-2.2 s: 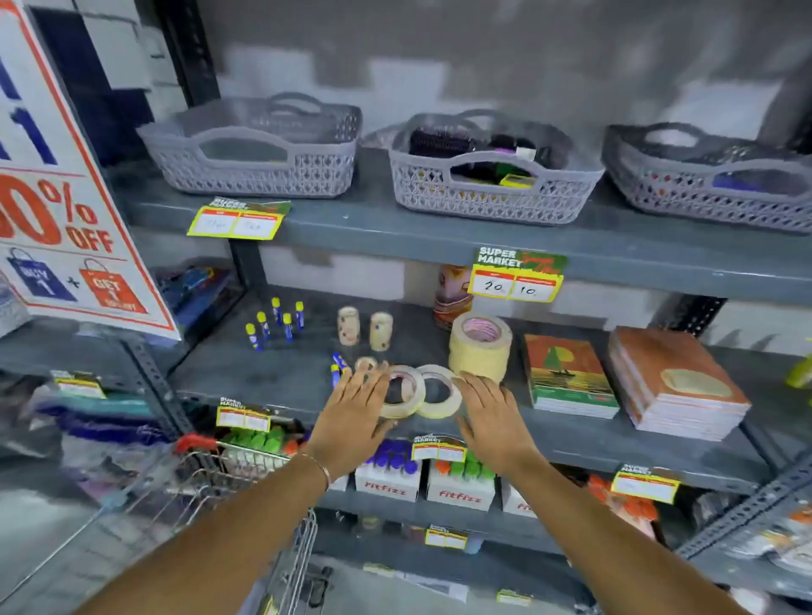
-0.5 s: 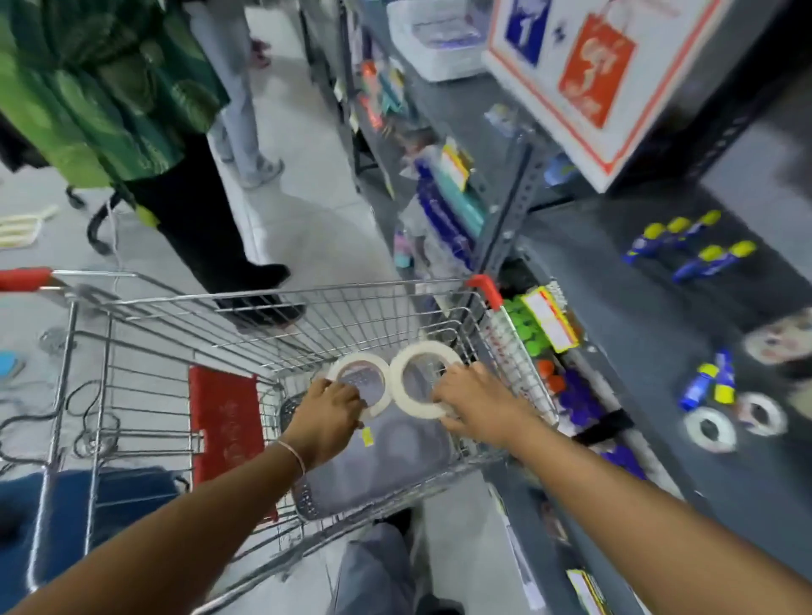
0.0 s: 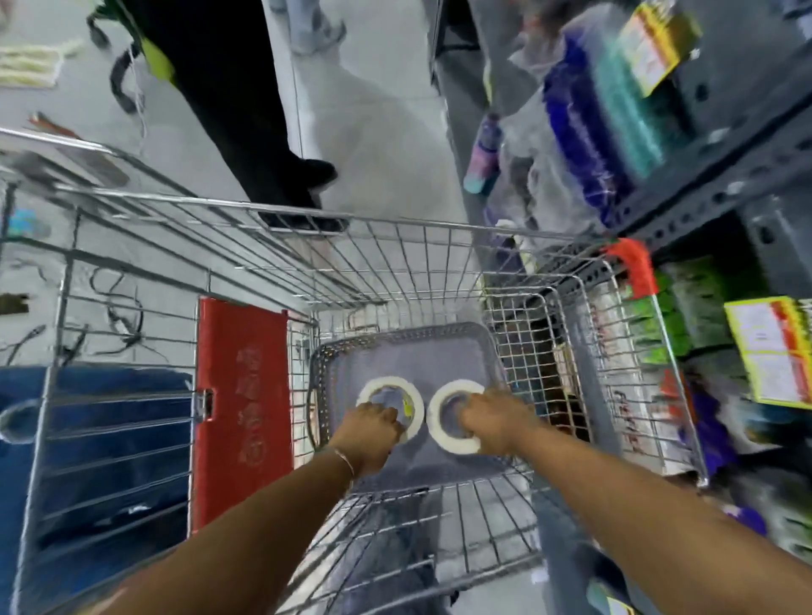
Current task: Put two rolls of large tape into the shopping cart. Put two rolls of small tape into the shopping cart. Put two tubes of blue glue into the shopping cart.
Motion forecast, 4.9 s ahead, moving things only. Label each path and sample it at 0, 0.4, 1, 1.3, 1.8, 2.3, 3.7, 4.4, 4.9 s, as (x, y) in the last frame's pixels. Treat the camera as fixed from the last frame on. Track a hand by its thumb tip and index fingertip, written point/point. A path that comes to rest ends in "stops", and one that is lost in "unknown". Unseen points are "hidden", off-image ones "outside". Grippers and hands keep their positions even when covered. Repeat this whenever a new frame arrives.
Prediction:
large cream masking tape roll: (390, 408) (389, 428) (401, 442) (398, 434) stops
small white tape roll: outside outside outside outside outside outside (416, 377) (430, 382) (428, 383)
small white tape roll: outside outside outside outside outside outside (453, 367) (460, 371) (459, 372)
left hand: (377, 446)/(388, 430) (399, 458)/(399, 439) (422, 431)/(423, 416) (581, 391)/(594, 380) outside outside (421, 387)/(410, 364) (431, 396)/(424, 368) (642, 342)/(662, 304)
right hand: (488, 439)/(481, 431) (477, 436)/(478, 429) (490, 441)/(481, 427) (626, 478)/(616, 443) outside outside (449, 378)/(447, 347) (458, 379)/(464, 351) (707, 381)/(718, 338)

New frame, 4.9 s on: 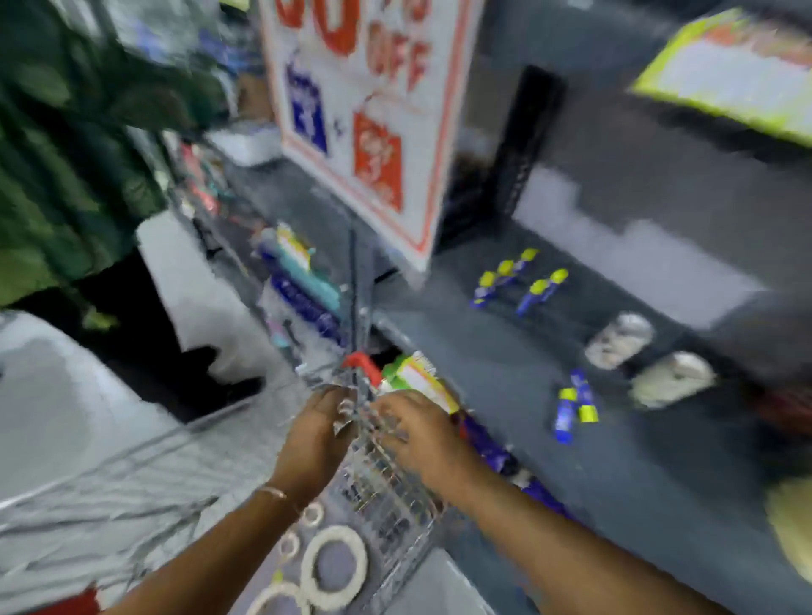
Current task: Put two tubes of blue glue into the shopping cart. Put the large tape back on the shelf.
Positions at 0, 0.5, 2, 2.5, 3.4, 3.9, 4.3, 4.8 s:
large cream masking tape roll: (278, 605) (278, 605) (278, 605) (278, 605) outside outside (219, 589) (295, 507)
large cream masking tape roll: (334, 567) (334, 567) (334, 567) (334, 567) (330, 563) (327, 564) (303, 542) (420, 465)
blue glue stick with yellow cap: (565, 415) (572, 405) (171, 591) (203, 606) outside stops
blue glue stick with yellow cap: (584, 397) (585, 396) (226, 551) (228, 586) outside stops
left hand: (360, 424)/(357, 394) (602, 414)/(577, 400) (169, 588)/(156, 612) (201, 614)/outside (256, 596)/(248, 595) (247, 605)/(245, 606) (196, 569)/(189, 576) (268, 482)/(234, 496)
right hand: (380, 434)/(374, 405) (610, 408)/(613, 405) (220, 574)/(236, 573) (225, 604)/(237, 596) (325, 526)/(321, 520) (327, 535)/(323, 524) (305, 521)/(321, 507) (446, 454)/(482, 447)

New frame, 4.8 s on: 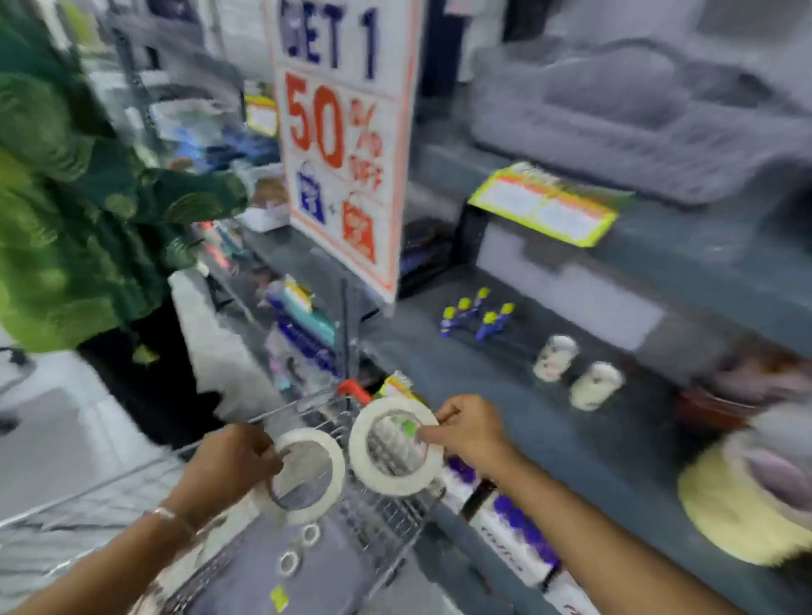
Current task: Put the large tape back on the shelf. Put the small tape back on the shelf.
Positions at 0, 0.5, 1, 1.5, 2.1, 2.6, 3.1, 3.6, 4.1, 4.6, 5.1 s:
large cream masking tape roll: (302, 476) (550, 439) (671, 460) (703, 444) (802, 461) (799, 464) outside stops
large cream masking tape roll: (396, 445) (687, 458) outside (809, 483) (805, 493) stops
small white tape roll: (288, 563) (288, 563) (288, 563) (288, 563) (288, 563) (288, 563) (288, 563) (288, 563) (285, 555) (285, 554) (304, 468)
small white tape roll: (310, 534) (310, 534) (310, 534) (310, 534) (310, 534) (310, 534) (310, 534) (310, 534) (312, 528) (312, 534) (334, 472)
left hand: (282, 461)/(257, 468) (544, 427)/(530, 419) (663, 451)/(652, 449) (701, 437)/(684, 433) (811, 470)/(790, 445) (811, 464)/(794, 434) (634, 414)/(619, 422) (246, 502)/(230, 503) (283, 570)/(267, 550) (288, 552)/(280, 548) (324, 484)/(308, 458)
right hand: (414, 435)/(445, 435) (741, 481)/(757, 504) outside outside outside outside (718, 441)/(738, 435) (333, 491)/(324, 470) (321, 530)/(310, 522) (314, 541)/(305, 524) (333, 492)/(333, 458)

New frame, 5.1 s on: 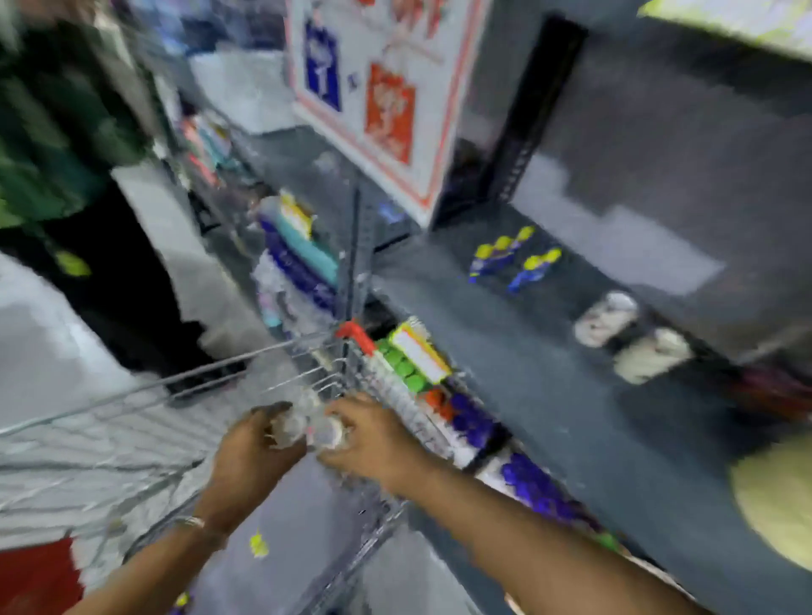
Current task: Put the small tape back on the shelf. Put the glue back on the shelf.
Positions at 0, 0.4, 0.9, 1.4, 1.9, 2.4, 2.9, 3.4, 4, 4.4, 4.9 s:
small white tape roll: (289, 425) (543, 339) (634, 300) stops
small white tape roll: (326, 431) (613, 384) (707, 345) (684, 342) stops
blue glue stick with yellow cap: (168, 591) (168, 591) (168, 591) (168, 591) (168, 591) (168, 591) (168, 591) (168, 572) (200, 469) (397, 345) (470, 274)
blue glue stick with yellow cap: (181, 581) (181, 581) (181, 581) (181, 581) (181, 581) (181, 581) (181, 581) (189, 566) (222, 465) (455, 324) (519, 285)
left hand: (314, 444)/(295, 413) (553, 373)/(539, 326) (644, 320)/(626, 281) (640, 326)/(627, 287) (642, 326)/(625, 280) (450, 391)/(433, 344) (135, 566)/(128, 572) (180, 583)/(175, 594) (205, 479)/(211, 477) (402, 359)/(405, 349) (479, 285)/(468, 280)
right hand: (325, 455)/(326, 414) (584, 403)/(601, 366) (690, 359)/(725, 332) (667, 355)/(704, 326) (668, 361)/(710, 328) (474, 372)/(482, 339) (230, 524)/(225, 513) (198, 582)/(201, 587) (212, 480)/(210, 471) (452, 343)/(455, 327) (508, 288)/(519, 303)

